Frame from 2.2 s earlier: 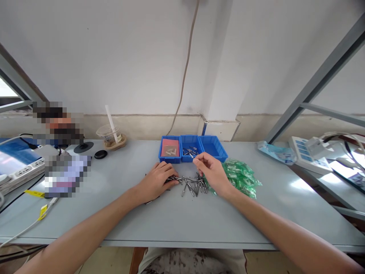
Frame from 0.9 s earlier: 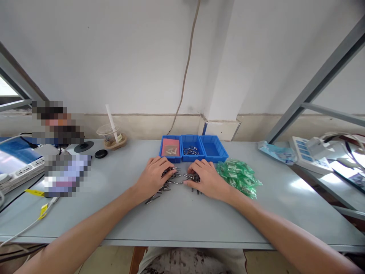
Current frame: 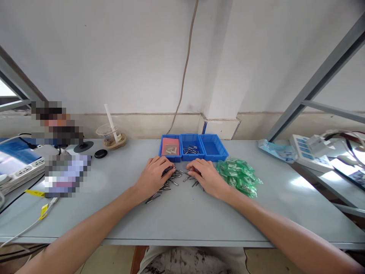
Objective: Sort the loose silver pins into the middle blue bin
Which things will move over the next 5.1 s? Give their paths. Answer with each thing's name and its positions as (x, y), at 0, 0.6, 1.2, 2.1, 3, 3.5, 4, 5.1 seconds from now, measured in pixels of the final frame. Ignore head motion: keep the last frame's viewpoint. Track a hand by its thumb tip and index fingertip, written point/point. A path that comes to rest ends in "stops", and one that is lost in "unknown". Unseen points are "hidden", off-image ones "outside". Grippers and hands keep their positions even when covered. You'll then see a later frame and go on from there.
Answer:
silver pin: hidden hidden (192, 159) (196, 153) (193, 159) (193, 152) hidden hidden
left hand: (174, 169)/(173, 169) (173, 167)/(172, 169) (173, 166)/(167, 171) (173, 167)/(171, 169) (172, 167)/(172, 168) (173, 168)/(173, 170) (172, 169)/(171, 172) (179, 178)/(179, 170)
right hand: (191, 170)/(188, 171) (193, 169)/(190, 173) (196, 161)/(196, 163) (197, 157)/(196, 161) (195, 159)/(194, 165) (202, 150)/(197, 154) (186, 182)/(188, 172) (194, 162)/(194, 167)

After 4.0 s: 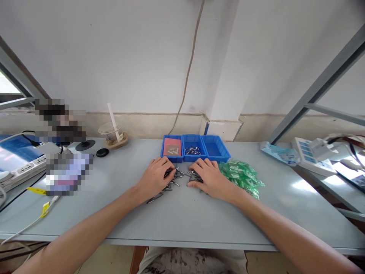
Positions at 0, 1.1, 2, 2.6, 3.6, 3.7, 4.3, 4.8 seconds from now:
silver pin: hidden (193, 163) (201, 157) (197, 159) (192, 161) (193, 160) (194, 158) (192, 161)
left hand: (173, 169)/(173, 173) (181, 179)/(180, 170) (173, 198)/(172, 168) (183, 193)/(182, 170) (184, 184)/(182, 175) (183, 183)/(181, 176) (182, 182)/(178, 176) (182, 182)/(179, 178)
right hand: (188, 183)/(190, 173) (196, 163)/(196, 168) (200, 159)/(204, 161) (198, 160)/(196, 163) (195, 163)/(197, 164) (194, 163)/(195, 164) stops

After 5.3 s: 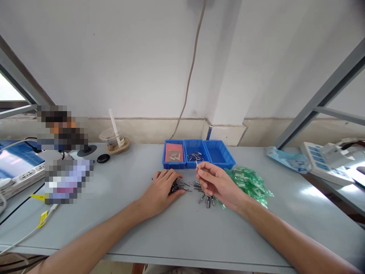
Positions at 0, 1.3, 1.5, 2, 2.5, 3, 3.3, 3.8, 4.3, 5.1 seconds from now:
silver pin: hidden hidden (196, 175) (200, 172) (195, 170) (197, 167) (201, 163) (194, 189) (198, 174) (203, 161)
silver pin: hidden hidden (190, 199) (184, 213) (195, 226) (206, 218) (207, 214) (201, 209) hidden hidden
left hand: (185, 190)/(182, 182) (182, 189)/(179, 186) (182, 188)/(179, 186) (182, 188)/(180, 185) (186, 201)/(186, 186) (181, 190)/(180, 180) stops
right hand: (199, 168)/(199, 173) (198, 171)/(197, 176) (198, 168)/(198, 173) (200, 165)/(199, 168) (198, 168)/(202, 171) (198, 167)/(197, 169) (202, 163)/(201, 170) (197, 189)/(203, 198) (199, 173)/(203, 182) (202, 166)/(205, 167)

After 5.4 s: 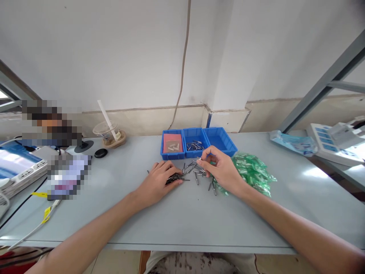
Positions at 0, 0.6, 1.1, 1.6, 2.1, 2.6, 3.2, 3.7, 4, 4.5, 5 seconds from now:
silver pin: (198, 159) (199, 155) (198, 155) (196, 154) (196, 154) (196, 154) (197, 152) (196, 154) (195, 154) (195, 155) (198, 149)
bunch of silver pins: (174, 178) (174, 178) (172, 177) (171, 177) (174, 178) (168, 180) stops
left hand: (181, 180)/(182, 176) (182, 180)/(180, 177) (180, 177)/(180, 177) (178, 173)/(178, 173) (184, 185)/(182, 171) (182, 181)/(180, 180) (179, 177)/(176, 179) (178, 175)/(175, 178) (178, 175)/(175, 178) (180, 177)/(178, 178) (180, 177)/(178, 178)
right hand: (198, 159)/(204, 161) (198, 157)/(202, 160) (197, 157)/(199, 160) (197, 156)/(197, 160) (197, 157)/(196, 159) (197, 156)/(197, 160) (197, 156)/(197, 158) (197, 157)/(196, 160) (197, 158)/(197, 160) (196, 158)/(198, 161) (200, 154)/(198, 156)

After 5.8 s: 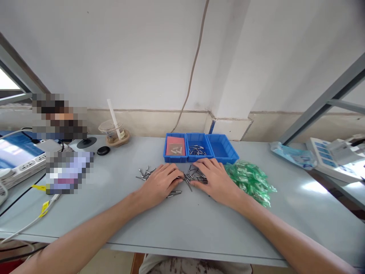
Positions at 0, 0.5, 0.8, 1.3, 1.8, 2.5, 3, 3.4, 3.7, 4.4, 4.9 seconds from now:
silver pin: hidden hidden (200, 162) (200, 164) (199, 164) (205, 153) (201, 160) (198, 161) (195, 166) (198, 159) (204, 152)
bunch of silver pins: (170, 181) (172, 182) (176, 181) stops
left hand: (181, 179)/(183, 180) (182, 179)/(182, 180) (183, 184)/(181, 180) (186, 191)/(189, 175) (185, 188)/(189, 174) (184, 188)/(188, 174) (185, 191)/(189, 172) (186, 193)/(190, 172) (186, 192)/(189, 172) (184, 188)/(189, 175) (184, 185)/(188, 177)
right hand: (193, 180)/(192, 166) (198, 171)/(197, 174) (202, 165)/(199, 165) (200, 164)/(205, 169) (202, 161)/(203, 165) (207, 156)/(205, 160) (204, 159)/(202, 163) (200, 164)/(202, 164) (198, 167)/(198, 168) (200, 162)/(203, 164) (208, 152)/(206, 161)

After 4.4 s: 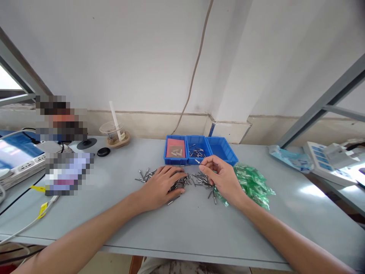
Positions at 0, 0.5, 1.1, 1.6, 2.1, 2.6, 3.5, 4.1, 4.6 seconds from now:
silver pin: (198, 161) (204, 154) hidden hidden hidden hidden hidden hidden hidden
silver pin: hidden hidden hidden hidden (206, 163) (203, 160) (205, 158) (205, 156) (206, 154)
left hand: (184, 190)/(189, 177) (184, 187)/(188, 178) (182, 185)/(186, 181) (183, 186)/(184, 183) (180, 181)/(181, 183) (186, 201)/(187, 181) (182, 187)/(183, 182) stops
right hand: (200, 164)/(203, 166) (208, 154)/(206, 163) (196, 178)/(196, 177) (201, 169)/(201, 172) (207, 162)/(204, 164) (208, 160)/(204, 164) (206, 161)/(209, 164) (206, 160)/(207, 164) (208, 158)/(206, 160)

